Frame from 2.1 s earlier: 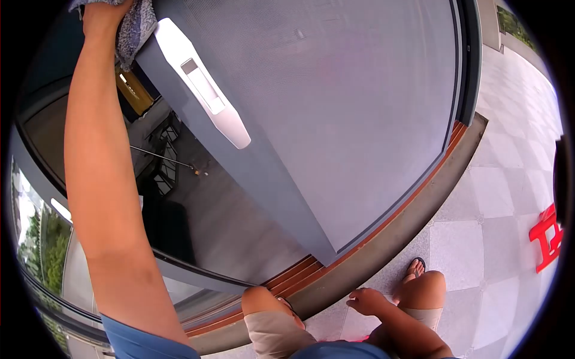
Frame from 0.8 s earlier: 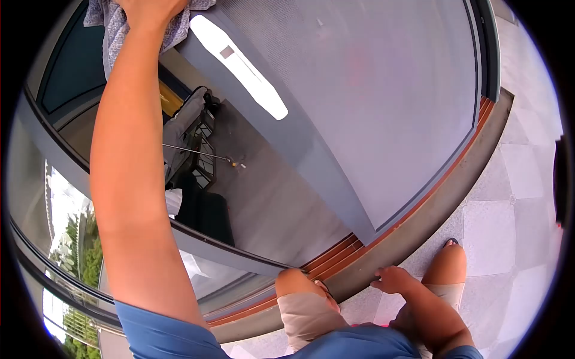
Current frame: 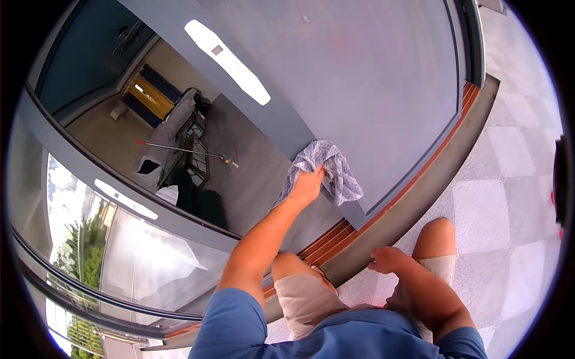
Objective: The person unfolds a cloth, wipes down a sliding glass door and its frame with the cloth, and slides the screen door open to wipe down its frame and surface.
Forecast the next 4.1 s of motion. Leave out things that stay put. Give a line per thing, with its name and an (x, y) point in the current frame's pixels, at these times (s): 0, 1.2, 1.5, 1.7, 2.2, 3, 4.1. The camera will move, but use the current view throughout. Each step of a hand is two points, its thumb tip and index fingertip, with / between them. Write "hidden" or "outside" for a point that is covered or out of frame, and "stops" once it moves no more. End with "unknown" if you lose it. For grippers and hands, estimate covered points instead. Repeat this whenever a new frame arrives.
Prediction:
purple-gray cloth: (323, 171) (331, 173) (324, 167) (281, 111) (295, 92) (310, 117) (295, 133)
left hand: (317, 180)/(319, 170) (321, 182)/(323, 170) (309, 171)/(314, 163) (262, 113)/(269, 98) (284, 107)/(281, 87) (291, 133)/(292, 115) (276, 144)/(278, 134)
right hand: (370, 266)/(377, 259) (361, 265)/(367, 259) (368, 268)/(372, 261) (365, 266)/(372, 260) (354, 263)/(360, 256) (361, 260)/(367, 255) (361, 263)/(366, 256)

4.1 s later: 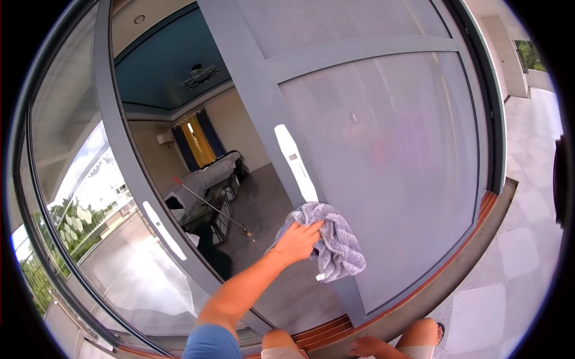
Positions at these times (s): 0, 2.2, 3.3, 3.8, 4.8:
purple-gray cloth: (328, 238) (205, 76) (293, 225) (337, 338) (402, 240)
left hand: (310, 243)/(315, 235) (250, 40)/(226, 39) (322, 212)/(314, 199) (342, 319)/(354, 327) (308, 239)/(280, 216)
right hand: (349, 352)/(356, 347) (360, 346)/(365, 340) (365, 354)/(373, 348) (362, 324)/(370, 315) (407, 232)/(422, 204)

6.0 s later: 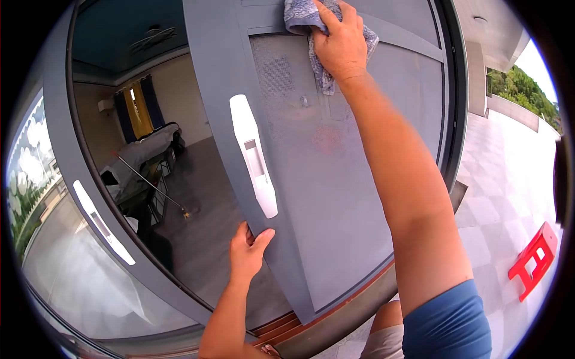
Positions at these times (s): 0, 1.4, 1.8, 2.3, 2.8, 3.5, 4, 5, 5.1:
purple-gray cloth: (322, 31) (228, 33) (362, 28) outside (183, 169) outside (208, 185) (251, 220) (272, 244)
left hand: (269, 230)/(263, 224) (253, 239)/(247, 228) (255, 240)/(249, 237) (256, 239)/(249, 238) (252, 248)/(236, 237) (281, 291)/(272, 288) (282, 289)/(273, 286) (292, 291)/(287, 286) (292, 292)/(287, 283)
right hand: (323, 27)/outside (225, 45)/(199, 18) (353, 4)/(364, 2) outside (205, 177)/(159, 176) (133, 5)/outside (223, 211)/(200, 199) (252, 231)/(232, 224) (274, 263)/(256, 255)

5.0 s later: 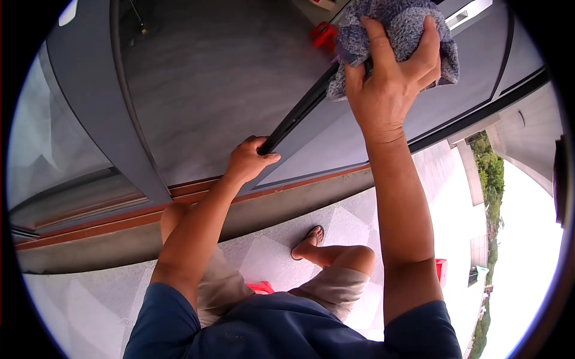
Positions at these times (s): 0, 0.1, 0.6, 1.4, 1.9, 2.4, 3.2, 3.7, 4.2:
purple-gray cloth: (395, 43) (344, 84) (381, 96) (290, 166) (276, 161) (339, 103) (266, 178) (312, 93) (307, 129)
left hand: (277, 156)/(269, 145) (272, 157)/(268, 142) (257, 161)/(265, 141) (251, 152)/(265, 141) (253, 151)/(264, 143) (250, 122)/(249, 116) (269, 177)/(256, 169) (319, 92)/(283, 60) (311, 141)/(283, 104)
right hand: (357, 52)/(359, 22) (316, 108)/(309, 82) (388, 122)/(377, 106) (299, 182)/(295, 169) (281, 175)/(279, 164) (336, 126)/(345, 103) (265, 214)/(264, 187) (386, 242)/(393, 232) (377, 251)/(379, 245)

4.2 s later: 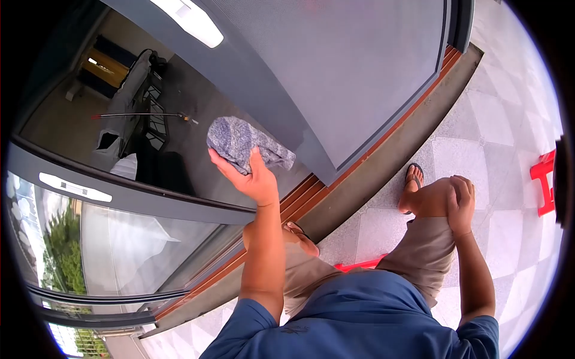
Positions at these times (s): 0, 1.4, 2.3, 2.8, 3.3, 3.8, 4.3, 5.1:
purple-gray cloth: (244, 144) (299, 108) (290, 190) (230, 128) (260, 131) (209, 98) (249, 102) (291, 133)
left hand: (254, 148)/(211, 150) (292, 119)/(305, 101) (277, 179)/(269, 168) (245, 130)/(220, 116) (274, 138)/(250, 126) (212, 96)/(194, 85) (239, 87)/(212, 79) (302, 134)/(277, 126)
right hand: (453, 189)/(453, 180) (451, 187)/(453, 179) (443, 190)/(445, 181) (440, 188)/(441, 181) (438, 187)/(439, 181) (440, 185)/(441, 180) (446, 188)/(447, 182) (446, 186)/(446, 178)

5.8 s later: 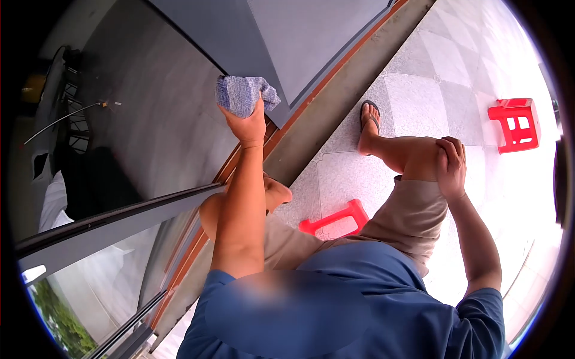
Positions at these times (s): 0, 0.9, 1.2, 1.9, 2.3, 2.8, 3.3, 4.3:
purple-gray cloth: (244, 94) (307, 131) (353, 108) outside (308, 11) (313, 94) (313, 68) (295, 90)
left hand: (260, 91)/(225, 88) (307, 126)/(307, 126) (335, 86)/(346, 89) unknown
right hand: (443, 151)/(440, 142) (441, 143)/(440, 131) (400, 110)/(402, 85) outside (296, 23)/(323, 10) (313, 95)/(323, 96) (299, 79)/(316, 62) (289, 90)/(307, 88)

